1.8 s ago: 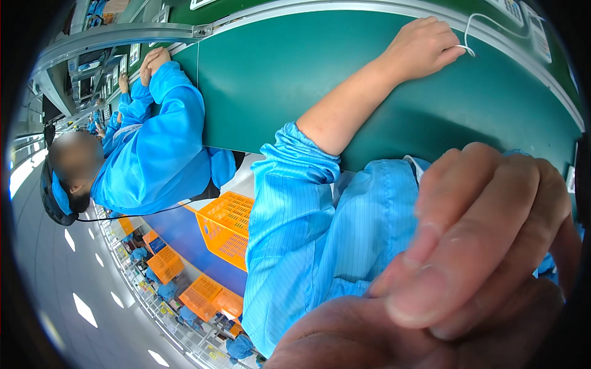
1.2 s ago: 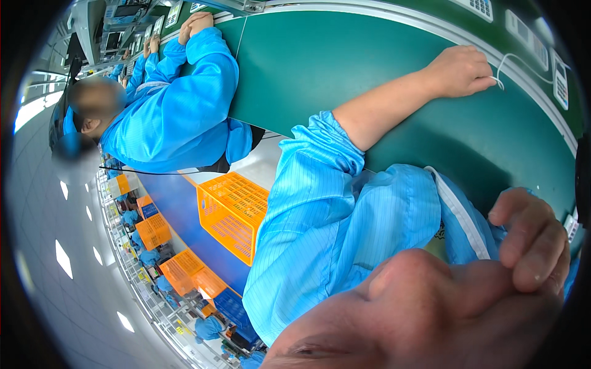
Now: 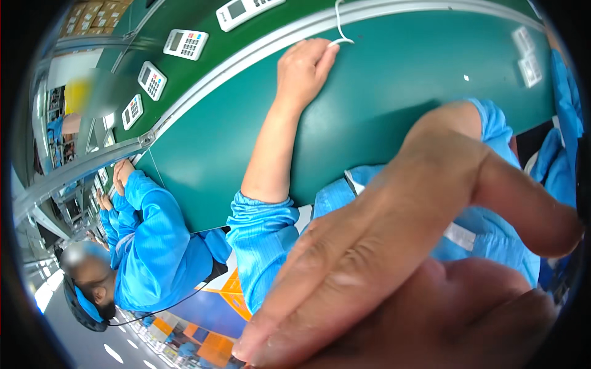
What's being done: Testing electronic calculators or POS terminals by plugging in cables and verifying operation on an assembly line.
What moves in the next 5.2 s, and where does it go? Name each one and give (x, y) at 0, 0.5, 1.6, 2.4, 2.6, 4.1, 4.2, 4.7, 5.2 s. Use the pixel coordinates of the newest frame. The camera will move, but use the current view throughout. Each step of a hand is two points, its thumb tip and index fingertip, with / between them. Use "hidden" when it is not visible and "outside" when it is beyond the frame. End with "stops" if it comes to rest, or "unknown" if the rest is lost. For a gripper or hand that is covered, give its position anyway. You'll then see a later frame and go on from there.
white charging cable: (338, 18) (346, 32) (337, 12) (337, 12) (336, 12) (327, 65) stops
left hand: (337, 49)/(330, 50) (343, 49)/(336, 48) (347, 50)/(339, 51) (349, 49)/(340, 50) (348, 49)/(339, 51) (326, 82)/(330, 76) (326, 82)/(330, 77) (325, 82)/(327, 77) (305, 71)/(311, 68)
right hand: (387, 275)/(382, 274) (403, 275)/(392, 278) (428, 265)/(408, 270) (420, 194)/(390, 195) (410, 166)/(376, 160) (341, 73)/(323, 75) (340, 73)/(323, 75) stops

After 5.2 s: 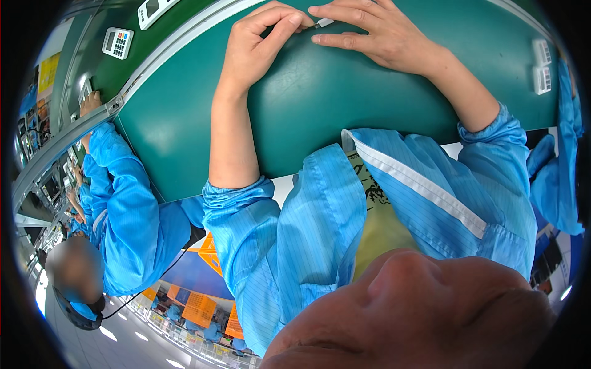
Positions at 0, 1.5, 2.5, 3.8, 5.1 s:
white charging cable: (325, 22) hidden hidden (378, 19) (381, 10)
left hand: (300, 25)/(308, 23) (319, 48)/(323, 44) (352, 44)/(356, 40) (374, 37)/(380, 31) (380, 27)/(384, 22)
right hand: (341, 28)/(317, 35) (350, 42)/(326, 45) (380, 39)/(360, 45) (397, 35)/(379, 37) (398, 26)/(382, 26)

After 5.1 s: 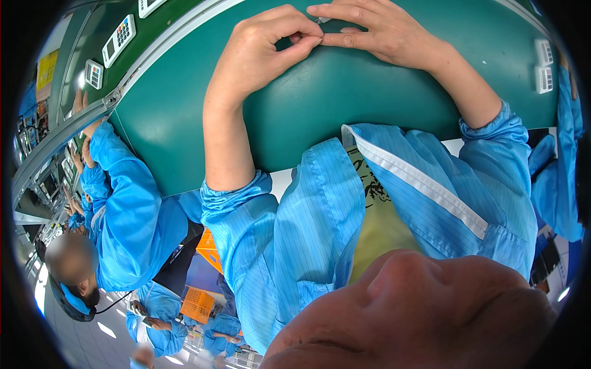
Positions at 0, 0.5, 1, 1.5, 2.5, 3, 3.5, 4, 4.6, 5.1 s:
white charging cable: (323, 19) (301, 29) (296, 33) (293, 36) (290, 34) (250, 31) (216, 31) (188, 33) (199, 31) (196, 32)
left hand: (319, 41)/(322, 34) (294, 51)/(296, 47) (283, 54)/(286, 47) (282, 59)/(285, 53) (276, 58)/(281, 48) (297, 68)/(293, 59) (167, 86)/(165, 84) (168, 84)/(165, 80) (179, 87)/(177, 82) (175, 78)/(172, 76)
right hand: (348, 34)/(320, 38) (325, 43)/(297, 46) (317, 45)/(290, 51) (319, 46)/(290, 50) (306, 45)/(283, 52) (340, 46)/(308, 46) (199, 63)/(175, 73) (201, 70)/(178, 76) (210, 73)/(187, 77) (210, 72)/(186, 73)

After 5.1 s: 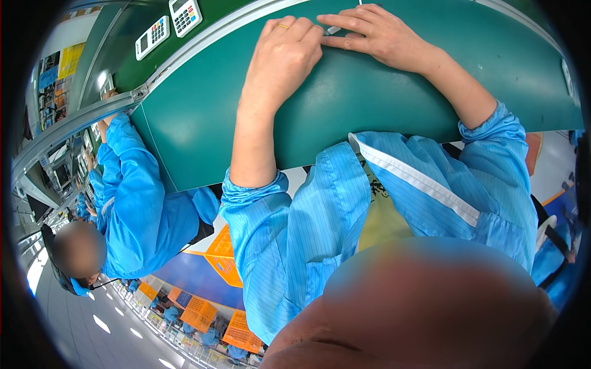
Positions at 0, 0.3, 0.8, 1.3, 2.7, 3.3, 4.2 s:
white charging cable: (360, 3) outside outside outside hidden hidden hidden
white keypad terminal: (185, 14) (185, 14) (178, 5) (190, 0) (387, 5) (382, 8) (394, 5)
white keypad terminal: hidden hidden outside outside (428, 17) (423, 13) (456, 22)
left hand: (315, 41)/(316, 36) (266, 16)/(264, 18) (200, 7)/(167, 18) (200, 8)/(172, 18) (394, 30)/outside (449, 51)/(455, 28) (456, 35)/(455, 30)
right hand: (359, 48)/(333, 40) (358, 28)/(335, 21) (348, 14)/outside outside outside outside (496, 35)/(491, 11)

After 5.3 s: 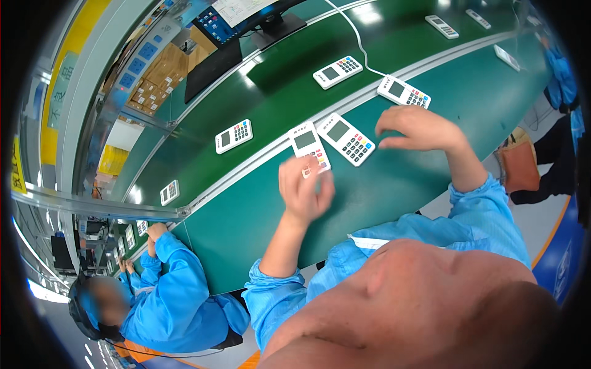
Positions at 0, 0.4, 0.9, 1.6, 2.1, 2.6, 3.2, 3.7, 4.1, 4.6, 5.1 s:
white charging cable: (358, 39) (389, 56) (282, 77) (300, 88) (329, 94) (318, 95) (321, 95) (329, 85) (354, 67) (361, 49) (370, 43)
white keypad terminal: (309, 149) (310, 146) (318, 143) (282, 120) (281, 116) (281, 115) (290, 111) (304, 94) (326, 67) (343, 56) (362, 55)
white keypad terminal: (346, 139) (346, 139) (346, 139) (346, 139) (346, 139) (346, 139) (346, 139) (346, 139) (361, 117) (361, 114) (354, 124)
left hand: (331, 181)/(323, 169) (319, 151)/(289, 133) (332, 151)/(299, 129) (281, 121)/(287, 111) (277, 116)/(285, 103) (266, 123)/(287, 102) (275, 118)/(300, 99) (284, 118)/(303, 106) (368, 129)/(347, 105) (390, 141)/(381, 125) (356, 128)/(347, 116)
right hand: (392, 155)/(386, 144) (422, 113)/(421, 108) (327, 124)/(327, 120) (321, 125)/(320, 130) (321, 121)/(323, 129) (320, 124)/(318, 134) (320, 126)/(318, 138) (332, 106)/(329, 116) (351, 81)/(346, 89) (366, 68)/(362, 76) (379, 63)/(375, 71)

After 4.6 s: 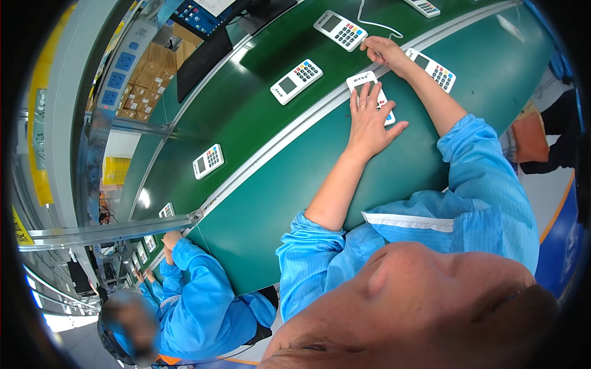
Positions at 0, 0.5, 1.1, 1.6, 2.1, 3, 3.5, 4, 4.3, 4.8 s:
white charging cable: (360, 20) (368, 13) (371, 12) (373, 11) (375, 9) outside (382, 41) stops
white keypad terminal: (340, 30) (361, 26) (360, 27) (360, 27) (359, 28) (350, 31) (346, 34) stops
white keypad terminal: (370, 98) (361, 113) (364, 112) (367, 109) (370, 107) (372, 101) (376, 98) (376, 93) (376, 84) (380, 82)
left hand: (405, 125)/(393, 106) (365, 112)/(353, 99) (361, 107)/(351, 98) (365, 104)/(355, 95) (369, 102)/(359, 94) (363, 94)/(351, 85) (371, 93)/(358, 85) (364, 80)/(346, 79) (364, 72)/(369, 75) (377, 72)/(380, 68)
right hand: (367, 42)/(364, 51) (382, 35)/(378, 43) unknown

